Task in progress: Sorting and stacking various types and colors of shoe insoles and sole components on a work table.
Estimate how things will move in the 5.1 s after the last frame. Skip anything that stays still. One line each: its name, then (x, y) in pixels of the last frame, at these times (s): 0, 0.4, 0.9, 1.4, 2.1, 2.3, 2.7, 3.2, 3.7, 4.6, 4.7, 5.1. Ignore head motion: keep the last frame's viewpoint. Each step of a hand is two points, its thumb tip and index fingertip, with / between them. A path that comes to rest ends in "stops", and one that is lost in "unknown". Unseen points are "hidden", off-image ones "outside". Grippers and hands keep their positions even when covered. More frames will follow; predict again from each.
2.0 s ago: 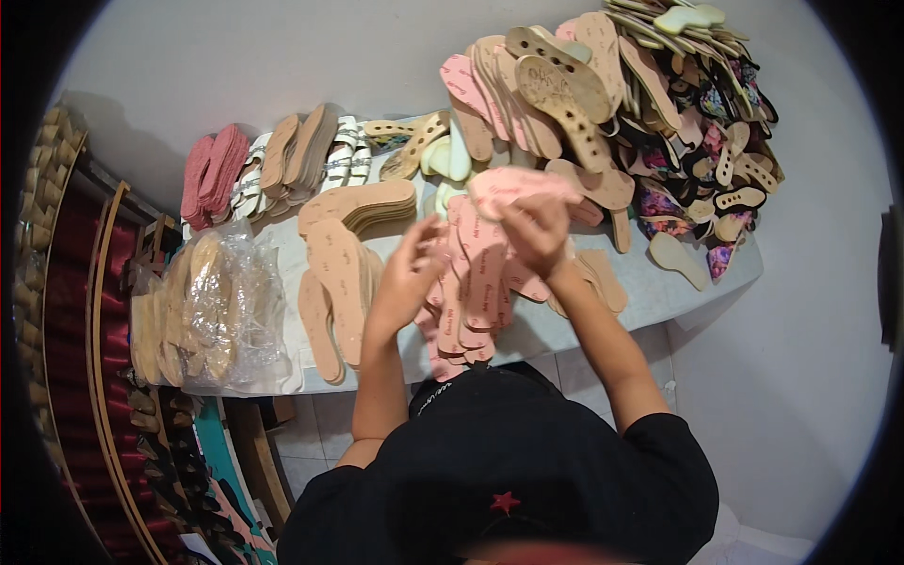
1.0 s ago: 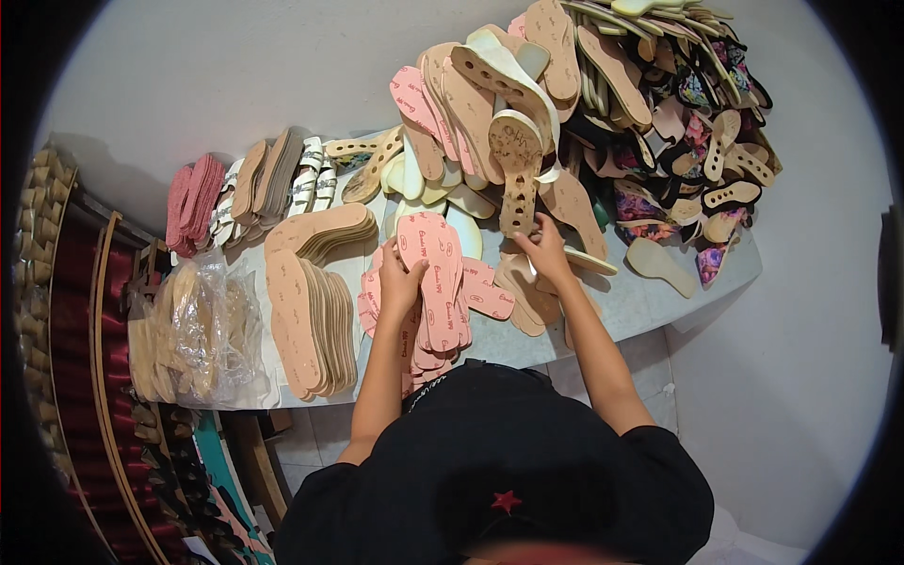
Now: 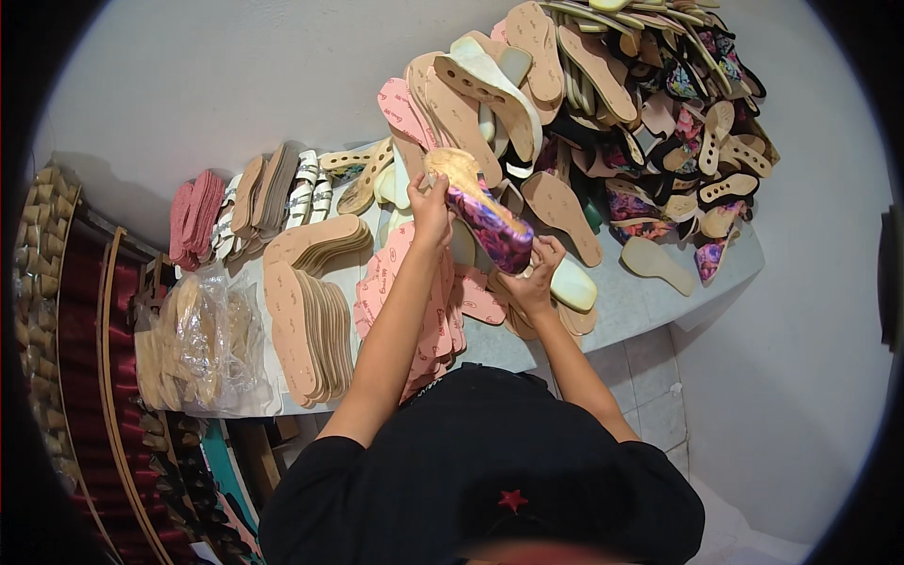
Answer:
purple floral wedge sole: (483, 212) (548, 227) (649, 289) (629, 320) (589, 312) (588, 307) (589, 306) (591, 305) (588, 312) (563, 287) (563, 288) (572, 295)
white wedge sole: (492, 88) (492, 88) (507, 105) (532, 94) (544, 310) (542, 299) (532, 296) stops
tan insole: (449, 110) (449, 110) (449, 110) (449, 110) (449, 110) (449, 110) (449, 110) (449, 110) (449, 110) (545, 150) (526, 164) (453, 222)
pink printed insole: (404, 113) (404, 113) (404, 113) (404, 113) (404, 113) (404, 113) (404, 113) (404, 113) (404, 113) (492, 239) (487, 247) (454, 292)
left hand: (444, 175)/(424, 173) (483, 154)/(466, 137) (476, 103)/(512, 83) (484, 105)/(484, 77) (545, 310)/(540, 288) (542, 294)/(532, 275) (524, 263)/(536, 241) (534, 262)/(551, 253) (541, 243)/(564, 243) (532, 161)/(537, 155) (518, 173)/(523, 172) (448, 221)/(460, 226)
right hand: (504, 265)/(537, 237) (533, 280)/(568, 246) (623, 323)/(650, 314) (587, 343)/(626, 344) (556, 322)/(573, 325) (564, 328)/(583, 332) (568, 327)/(577, 328) (551, 333)/(569, 339) (553, 335)/(570, 333) (543, 302)/(576, 284) (543, 305)/(581, 290) (570, 309)/(592, 302)

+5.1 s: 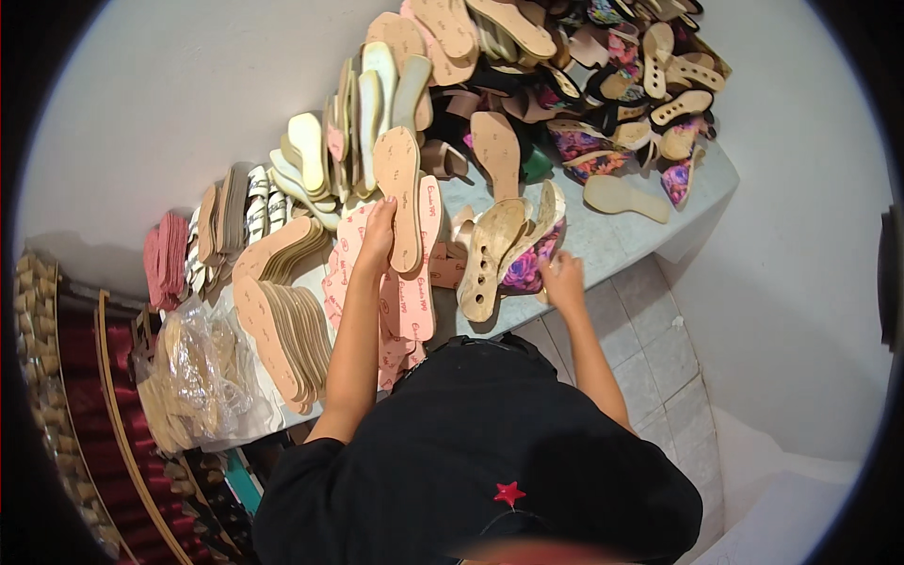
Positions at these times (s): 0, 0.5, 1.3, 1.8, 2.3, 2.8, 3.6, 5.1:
tan insole: (401, 198) (342, 234) (182, 333) (202, 342) (230, 303) (261, 236) (271, 248) (271, 248)
pink printed insole: (422, 268) (392, 294) (242, 366) (252, 385) (263, 408) (232, 392) (233, 358) (372, 254)
pink insole with grey-green underside: (624, 198) (618, 201) (328, 231) (392, 244) (290, 312) hidden hidden hidden
left hand: (393, 197)/(407, 200) (337, 244)/(346, 233) (176, 353)/(182, 337) (198, 352)/(202, 337) (253, 344)/(240, 322) (203, 377)/(195, 354) (210, 341)/(195, 321) (331, 213)/(326, 206)
right hand: (541, 261)/(564, 250) (625, 217)/(633, 183) (351, 255)/(358, 204) (391, 249)/(421, 212) (241, 325)/(257, 275) (288, 230)/(273, 204) (244, 282)/(243, 257) (340, 159)/(353, 128)

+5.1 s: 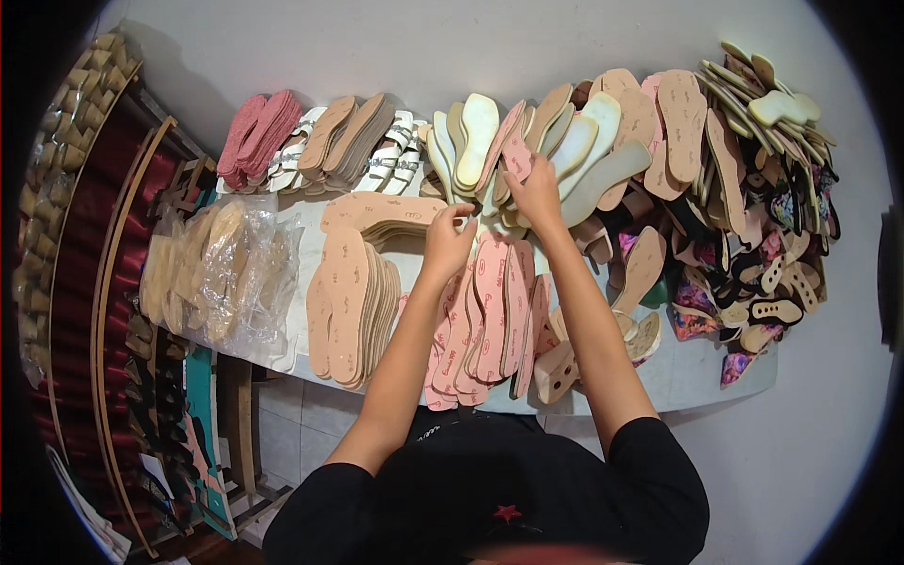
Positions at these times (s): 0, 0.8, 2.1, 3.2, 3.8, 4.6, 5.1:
small bunch of pink insoles: (511, 153) (516, 157) (549, 310) (519, 292) hidden hidden hidden
tan insole: (640, 268) (640, 268) (640, 268) (584, 260) (377, 182) (361, 211) (361, 210)
left hand: (473, 224)/(469, 212) (511, 175)/(508, 165) (548, 321)/(550, 292) (555, 339)/(561, 305) (299, 250)/(300, 230) (356, 238)/(339, 192) (355, 236)/(344, 192)
right hand: (508, 177)/(534, 155) (528, 155)/(517, 162) (599, 299)/(646, 295) (585, 289)/(596, 268) (414, 213)/(431, 182) (420, 229)/(409, 193) (409, 220)/(411, 177)

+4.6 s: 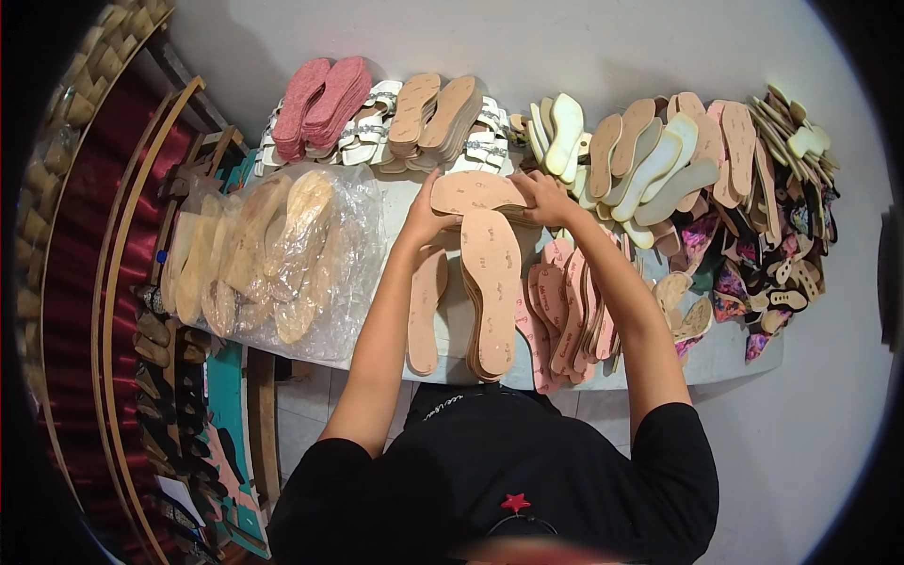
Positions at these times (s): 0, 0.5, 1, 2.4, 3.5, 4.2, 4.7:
tan insole: hidden hidden hidden hidden (614, 251) (423, 303) (427, 299)
bunch of tan stamped insoles: hidden hidden hidden (589, 255) (383, 313) (306, 336) (331, 341)
pink printed insole: hidden hidden hidden (567, 146) (260, 257) (237, 260) (276, 260)
tan insole with pale underside: (565, 133) (565, 133) (566, 128) (555, 101) hidden (207, 264) (248, 256)
left hand: (459, 221)/(437, 171) (453, 219)/(441, 171) (435, 226)/(408, 191) (573, 319)/(543, 238) (396, 347)/(367, 300) (299, 353)/(283, 303) (324, 345)/(315, 302)
right hand: (522, 216)/(511, 179) (514, 206)/(516, 163) (527, 166)/(566, 136) (580, 326)/(587, 237) (605, 297)/(601, 265) (409, 344)/(444, 308) (413, 331)/(437, 307)

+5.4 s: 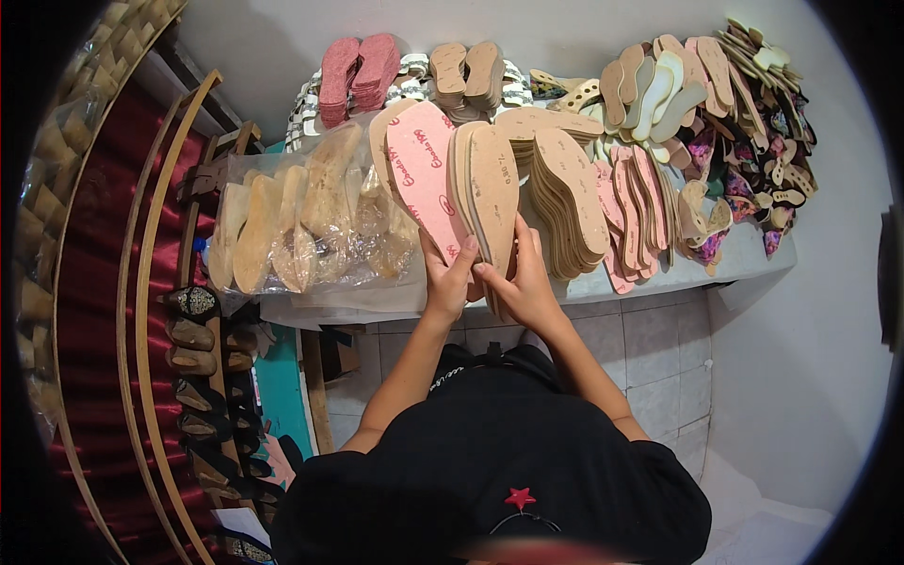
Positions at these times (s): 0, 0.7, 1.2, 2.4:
bunch of tan stamped insoles: (490, 209) (517, 217) (504, 217) hidden
pink printed insole: (431, 191) (412, 195) (443, 205) (680, 218)
tan insole with pale underside: (383, 153) (360, 143) (403, 158) (501, 219)
left hand: (467, 235)/(443, 208) (397, 228)/(408, 207) (419, 234)/(437, 220) (510, 242)/(484, 208)
right hand: (481, 266)/(518, 211) (499, 244)/(542, 216) (493, 237)/(530, 210) (661, 237)/(680, 231)

